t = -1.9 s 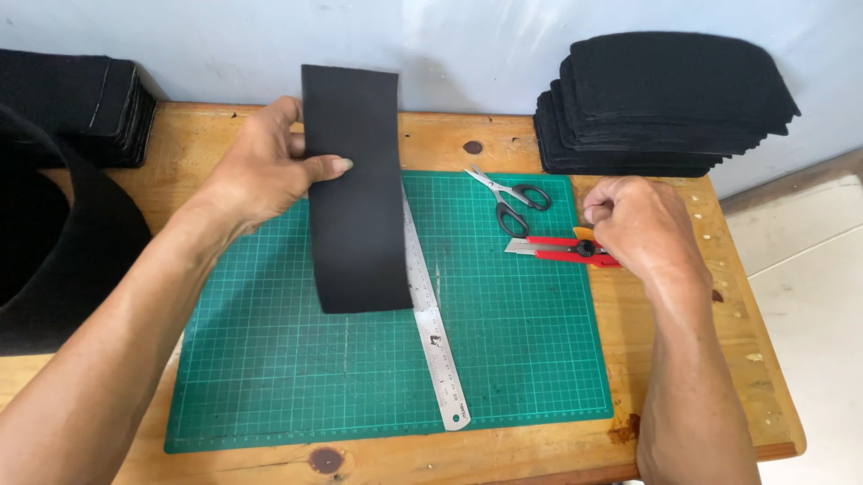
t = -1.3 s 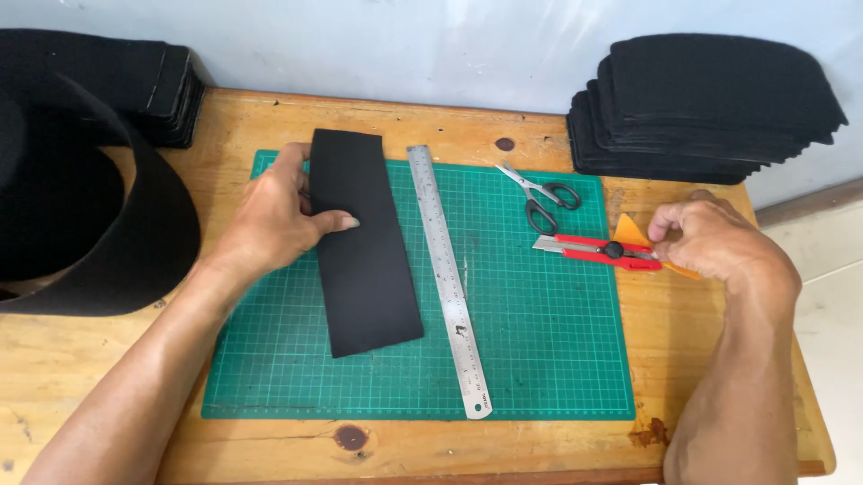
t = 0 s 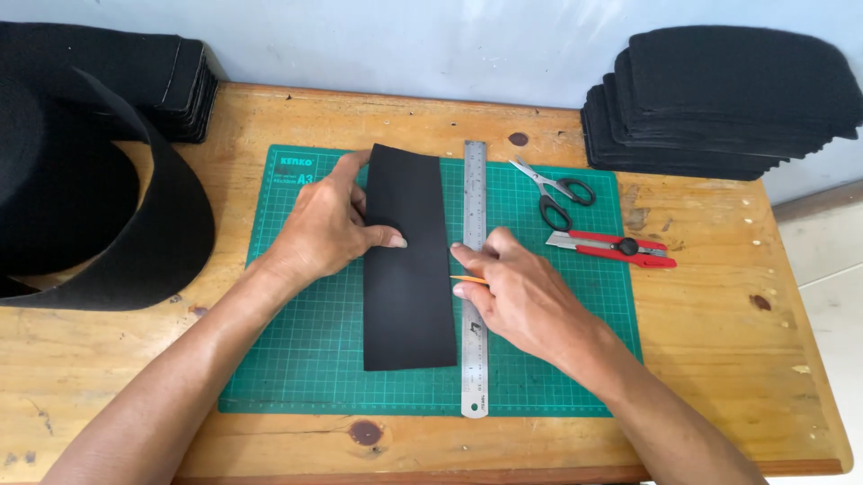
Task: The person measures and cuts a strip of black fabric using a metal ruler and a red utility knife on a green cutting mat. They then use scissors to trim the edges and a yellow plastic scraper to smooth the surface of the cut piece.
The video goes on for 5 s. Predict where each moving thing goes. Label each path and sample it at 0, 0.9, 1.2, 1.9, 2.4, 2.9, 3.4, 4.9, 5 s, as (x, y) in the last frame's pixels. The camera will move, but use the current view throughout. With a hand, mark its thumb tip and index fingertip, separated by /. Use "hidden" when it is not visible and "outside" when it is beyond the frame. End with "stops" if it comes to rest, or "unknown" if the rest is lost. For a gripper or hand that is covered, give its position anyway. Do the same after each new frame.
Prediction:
black fabric strip: (407, 259) (401, 251) (391, 247) (454, 272) (451, 269) (447, 274) (439, 271) (430, 259) (419, 267)
metal ruler: (475, 273) (532, 256) (601, 229) (549, 250) (530, 233) stops
orange-yellow plastic scraper: (469, 279) (568, 257) (657, 236) (599, 245) (516, 269) (486, 241) (458, 170) (445, 272) (437, 242)
left hand: (396, 245)/(368, 159) (381, 232)/(353, 156) (383, 223)/(359, 148) (442, 248)/(417, 215) (452, 343)/(419, 235) (449, 353)/(414, 238) (438, 351)/(410, 271) (434, 402)/(423, 319) (432, 401)/(421, 319)
right hand: (465, 287)/(453, 257) (540, 285)/(534, 281) (598, 243)/(604, 238) (567, 260)/(625, 188) (515, 289)/(518, 240) (495, 267)/(483, 244) (494, 182)/(496, 201) (459, 298)/(442, 278) (449, 262)/(439, 254)

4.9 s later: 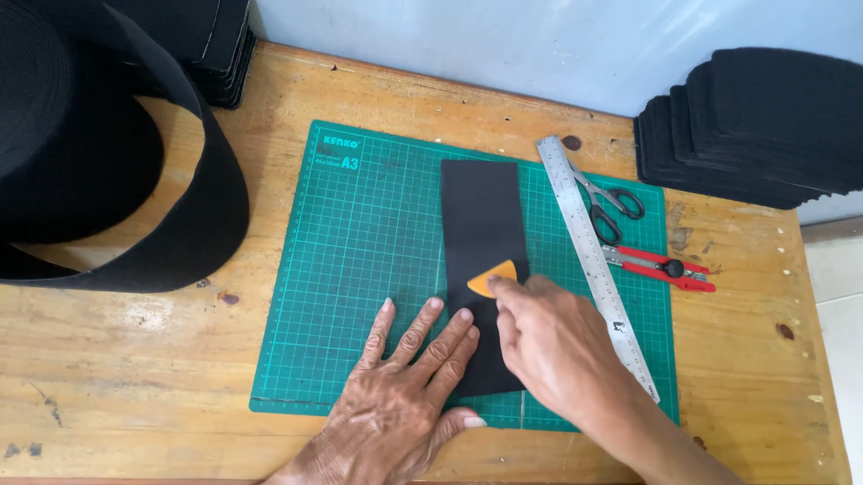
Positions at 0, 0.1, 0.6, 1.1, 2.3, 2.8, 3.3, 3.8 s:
black fabric strip: (487, 267) (475, 274) (489, 279) (478, 246) (485, 281) (485, 276) (474, 286) (408, 253)
orange-yellow plastic scraper: (492, 279) (486, 246) (463, 171) (462, 264) (452, 183) (562, 246) (573, 298) (581, 288)
left hand: (483, 418)/(476, 331) (482, 418)/(476, 331) (478, 423)/(475, 333) (480, 428)/(474, 333) (479, 428)/(476, 335) (456, 341)/(454, 272) (440, 295)/(422, 260) (407, 376)/(372, 298)
right hand: (508, 309)/(488, 284) (499, 269)/(485, 259) (487, 180)/(471, 178) (475, 295)/(458, 269) (479, 191)/(461, 185) (559, 256)/(558, 229) (573, 322)/(568, 284) (583, 317)/(583, 274)

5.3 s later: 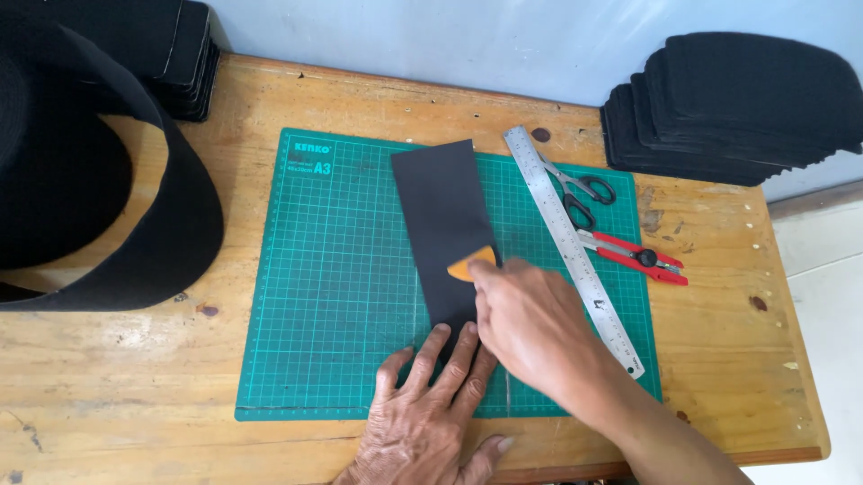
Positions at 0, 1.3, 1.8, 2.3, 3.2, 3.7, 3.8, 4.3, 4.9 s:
black fabric strip: (452, 240) (454, 239) (458, 243) (457, 279) (456, 293) (458, 296) (457, 294) (453, 297) (446, 275)
orange-yellow plastic scraper: (472, 265) (444, 280) (446, 298) (465, 255) (493, 201) (446, 176) (448, 172) (452, 214) (459, 279)
left hand: (514, 440)/(491, 345) (497, 440)/(488, 358) (498, 435)/(485, 361) (494, 454)/(479, 379) (475, 429)/(476, 383) (476, 430)/(473, 386) (473, 430)/(474, 384) (482, 436)/(474, 384) (480, 441)/(472, 386)
right hand: (483, 292)/(472, 271) (456, 314)/(447, 288) (456, 343)/(442, 302) (482, 271)/(472, 267) (519, 209)/(502, 209) (473, 190)/(467, 204) (472, 175)/(458, 178) (466, 230)/(460, 229) (480, 310)/(466, 292)

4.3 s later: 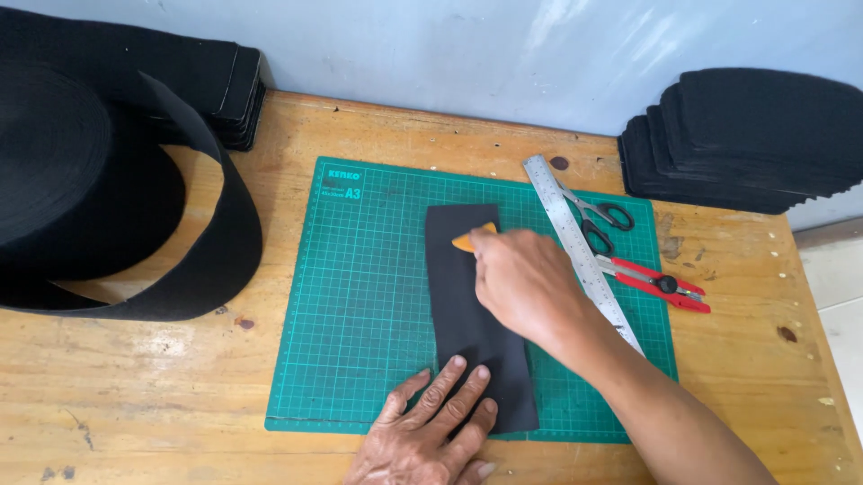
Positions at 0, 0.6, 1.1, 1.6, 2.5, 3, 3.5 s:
black fabric strip: (472, 318) (465, 296) (476, 323) (477, 325) (475, 321) (482, 299) (340, 296)
orange-yellow plastic scraper: (472, 238) (478, 301) (456, 220) (425, 205) (426, 185) (562, 256) (597, 259)
left hand: (499, 456)/(492, 404) (497, 461)/(489, 407) (488, 477)/(476, 391) (475, 474)/(467, 394) (483, 478)/(459, 393) (447, 409)/(462, 381) (260, 372)/(237, 343)
right hand: (486, 254)/(479, 252) (498, 331)/(485, 313) (483, 232)/(480, 245) (451, 222)/(450, 226) (463, 198)/(458, 215) (550, 277)/(561, 240) (585, 283)/(598, 239)

